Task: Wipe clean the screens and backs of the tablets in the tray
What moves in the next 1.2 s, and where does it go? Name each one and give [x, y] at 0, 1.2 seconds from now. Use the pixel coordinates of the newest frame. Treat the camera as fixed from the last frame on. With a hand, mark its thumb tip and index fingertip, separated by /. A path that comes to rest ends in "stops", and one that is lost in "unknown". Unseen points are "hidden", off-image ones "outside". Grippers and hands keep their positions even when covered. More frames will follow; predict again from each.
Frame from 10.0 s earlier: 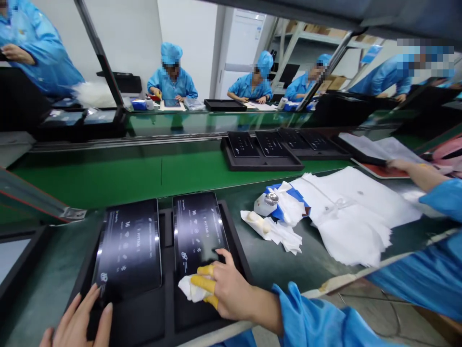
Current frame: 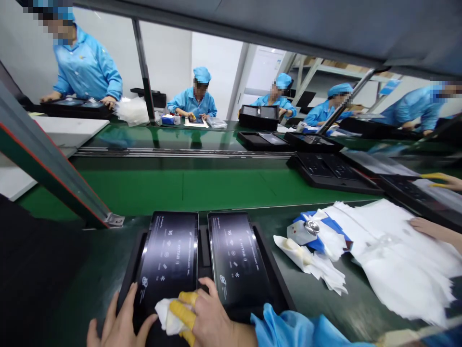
white wiping cloth: [168, 315] [145, 313]
left hand: [144, 306]/[132, 285] [108, 323]/[108, 303]
right hand: [178, 331]/[169, 303] [159, 328]/[146, 303]

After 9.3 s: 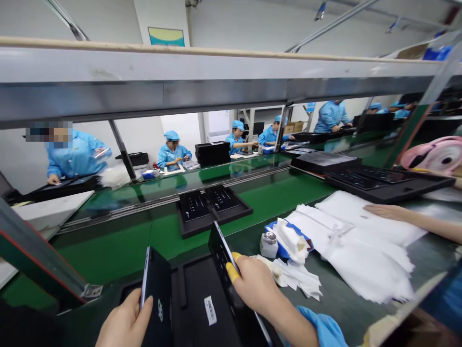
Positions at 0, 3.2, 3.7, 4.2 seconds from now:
blue-gray tablet with printed screen film: [156, 297] hidden [137, 306] [131, 312]
blue-gray tablet with printed screen film: [232, 280] hidden hidden [218, 273]

